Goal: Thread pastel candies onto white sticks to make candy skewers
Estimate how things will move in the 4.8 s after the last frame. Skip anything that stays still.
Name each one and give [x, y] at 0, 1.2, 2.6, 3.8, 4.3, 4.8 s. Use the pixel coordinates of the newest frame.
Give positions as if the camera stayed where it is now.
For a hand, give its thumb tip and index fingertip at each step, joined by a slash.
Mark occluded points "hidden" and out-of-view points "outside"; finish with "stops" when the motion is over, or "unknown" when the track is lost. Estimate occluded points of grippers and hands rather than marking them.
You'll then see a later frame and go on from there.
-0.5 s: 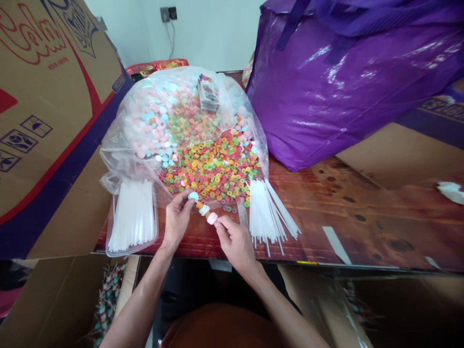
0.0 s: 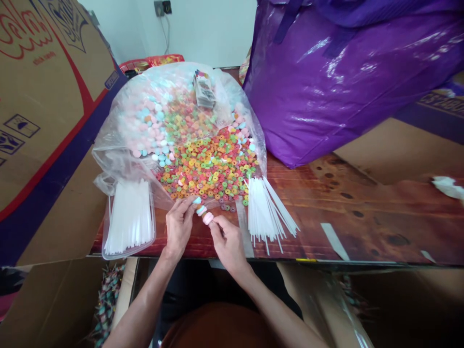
white stick with pastel candies: [208, 218] [303, 192] stops
blue pastel candy: [197, 201] [296, 173] stops
white stick: hidden [261, 197] [214, 208] [214, 214] [213, 216] [211, 220]
blue pastel candy: hidden [171, 159] [192, 194] [195, 197] [195, 203] [197, 204]
left hand: [196, 204]/[198, 197] [173, 160]/[171, 160] [193, 198]/[192, 198] [191, 199]/[193, 198] [192, 203]/[196, 197] [196, 207]/[197, 200]
right hand: [213, 222]/[209, 230] [264, 197]/[265, 197] [224, 219]/[218, 221] [222, 221]/[215, 222] [222, 224]/[213, 224] [219, 227]/[207, 222]

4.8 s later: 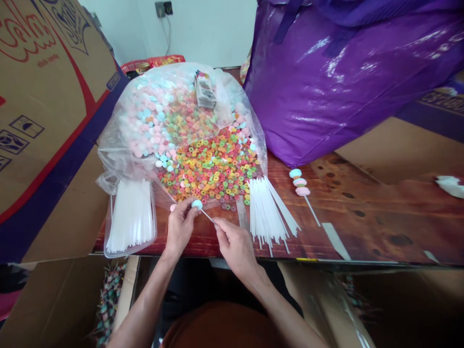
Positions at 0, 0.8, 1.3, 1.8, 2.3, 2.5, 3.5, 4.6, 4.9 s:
white stick: [211, 219] [222, 218] [220, 218] [223, 219] [219, 219] [217, 220] [210, 228] [223, 221] [222, 222]
blue pastel candy: [197, 204] [219, 213] [216, 213] [219, 213] [215, 214] [214, 215] [206, 224] [219, 217] [218, 218]
pink pastel candy: [173, 207] [173, 207] [173, 207] [173, 207] [173, 207] [173, 207] [179, 207] [197, 211] [195, 207]
red ring candy: hidden hidden hidden hidden [203, 202] [204, 207] [201, 218] [214, 211] [213, 212]
left hand: [197, 207]/[197, 200] [201, 201]/[206, 199] [205, 196]/[209, 195] [206, 201]/[210, 200] [207, 202]/[206, 200] [209, 208]/[208, 206] [176, 206]/[179, 202] [195, 209]/[201, 212] [196, 207]/[195, 210]
right hand: [219, 227]/[207, 222] [227, 221]/[219, 221] [226, 223]/[217, 222] [228, 222]/[220, 222] [225, 223]/[215, 222] [224, 224]/[215, 224] [215, 229]/[210, 236] [227, 222]/[221, 227] [227, 224]/[221, 230]

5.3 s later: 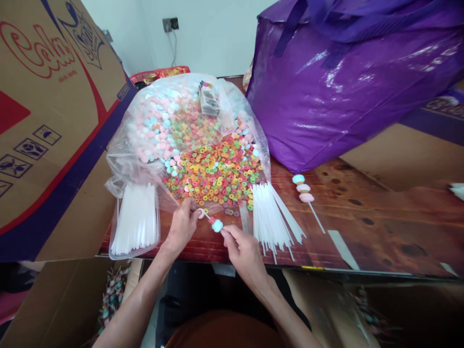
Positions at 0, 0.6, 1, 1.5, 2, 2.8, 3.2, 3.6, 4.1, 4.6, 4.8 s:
pink pastel candy: [200, 214] [197, 212] [202, 215] [209, 217] [219, 213] [213, 212] [215, 213] [211, 213] [208, 216] stops
red ring candy: [212, 220] [210, 223] [208, 223] [215, 221] [222, 218] [217, 217] [218, 218] [215, 218] [213, 221] stops
orange ring candy: hidden hidden hidden hidden hidden hidden hidden [201, 204] [201, 211] [199, 214] [200, 215]
left hand: [199, 211]/[200, 209] [201, 215]/[199, 209] [202, 218]/[206, 210] [204, 221]/[211, 213] [201, 209]/[207, 206] [198, 204]/[198, 204] [201, 208]/[206, 208] [204, 204]/[202, 205] [204, 210]/[202, 210] [202, 215]/[198, 213] [201, 214]/[202, 212]

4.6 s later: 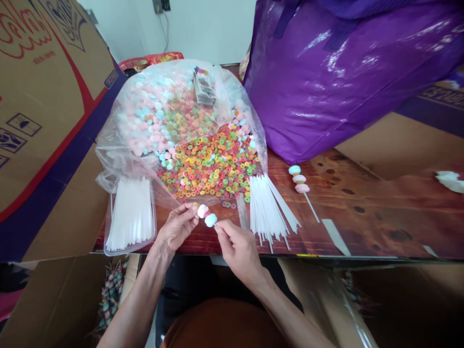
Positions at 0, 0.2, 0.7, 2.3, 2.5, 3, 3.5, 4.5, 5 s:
white stick: [215, 225] [215, 225] [217, 225] [215, 216] [215, 217] [219, 221] [218, 222] [242, 212] [297, 193]
blue pastel candy: [211, 220] [210, 220] [212, 220] [212, 212] [212, 213] [214, 217] [214, 217] [238, 208] [293, 189]
pink pastel candy: [203, 211] [203, 211] [203, 213] [205, 203] [205, 204] [207, 208] [208, 209] [232, 201] [287, 181]
red ring candy: [207, 216] [207, 215] [207, 216] [208, 208] [208, 208] [211, 212] [211, 214] [235, 204] [290, 185]
orange ring candy: [196, 207] [197, 208] [197, 210] [201, 199] [201, 199] [203, 202] [203, 205] [228, 197] [285, 179]
pale blue pastel candy: hidden hidden hidden hidden [167, 159] [195, 194] [199, 198] [226, 193] [282, 175]
right hand: [220, 227]/[216, 236] [220, 227]/[215, 237] [223, 227]/[218, 237] [217, 215]/[216, 227] [217, 215]/[217, 228] [220, 221]/[216, 227] [221, 222]/[217, 229] [245, 212]/[241, 219] [300, 188]/[302, 186]

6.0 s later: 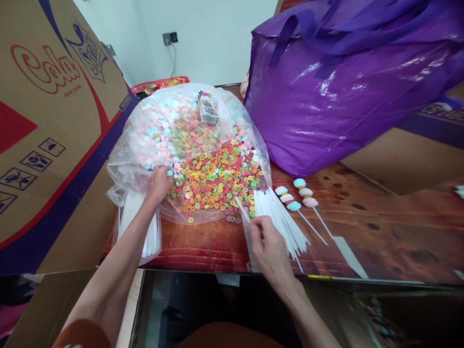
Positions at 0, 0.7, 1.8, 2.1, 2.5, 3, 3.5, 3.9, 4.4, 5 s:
white stick: [247, 216] [219, 230] [217, 235] [213, 229] [224, 231] [221, 233] [222, 234] [222, 230] [220, 233] [216, 240]
blue pastel candy: [170, 173] [203, 217] [204, 218] [210, 222] [219, 226] [217, 228] [218, 228] [218, 225] [216, 227] [213, 235]
green ring candy: hidden hidden hidden hidden hidden hidden hidden [204, 210] [204, 216] [208, 230]
left hand: [172, 177]/[174, 173] [208, 220]/[208, 213] [205, 221]/[205, 213] [209, 227]/[213, 219] [197, 207]/[203, 204] [203, 206]/[206, 201] [204, 212]/[209, 207] [207, 211]/[207, 210] [210, 218]/[207, 217] [215, 232]/[212, 233]
right hand: [254, 224]/[251, 227] [226, 235]/[215, 229] [221, 239]/[212, 237] [218, 233]/[210, 237] [226, 230]/[222, 236] [225, 233]/[221, 240] [225, 233]/[221, 241] [226, 233]/[221, 238] [225, 234]/[218, 239] [215, 238]/[216, 253]

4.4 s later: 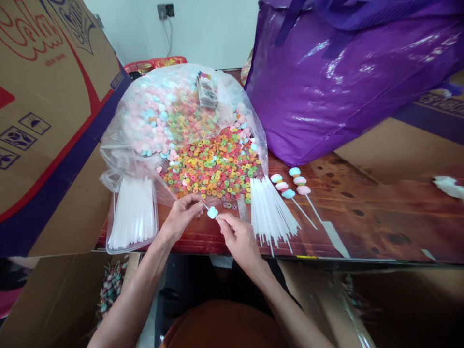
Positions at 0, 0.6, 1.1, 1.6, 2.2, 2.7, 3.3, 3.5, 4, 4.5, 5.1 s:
white stick: [217, 217] [212, 224] [215, 221] [212, 221] [212, 221] [212, 222] [217, 219] [217, 221] [218, 222] [215, 221] [232, 220]
blue pastel candy: [212, 213] [210, 220] [211, 216] [209, 216] [208, 216] [208, 216] [213, 213] [213, 215] [214, 217] [211, 217] [228, 214]
green ring candy: [201, 201] [205, 214] [208, 210] [205, 210] [204, 210] [204, 211] [209, 207] [209, 209] [209, 211] [207, 212] [226, 208]
pink pastel candy: hidden hidden hidden [183, 172] [171, 173] [177, 173] [194, 196] [198, 200] [200, 203] [204, 208] [224, 203]
left hand: [207, 203]/[204, 203] [212, 216]/[208, 218] [175, 163]/[176, 158] [182, 177]/[184, 175] [173, 174]/[173, 173] [178, 176]/[176, 174] [199, 201]/[197, 191] [203, 204]/[200, 196] [203, 207]/[203, 198] [203, 212]/[207, 202] [205, 198]/[212, 196]
right hand: [221, 218]/[214, 224] [212, 222]/[212, 237] [216, 220]/[215, 230] [215, 220]/[214, 232] [215, 220]/[213, 232] [214, 221]/[213, 231] [218, 219]/[214, 225] [220, 222]/[215, 226] [222, 221]/[218, 231] [218, 220]/[216, 231] [233, 217]/[231, 228]

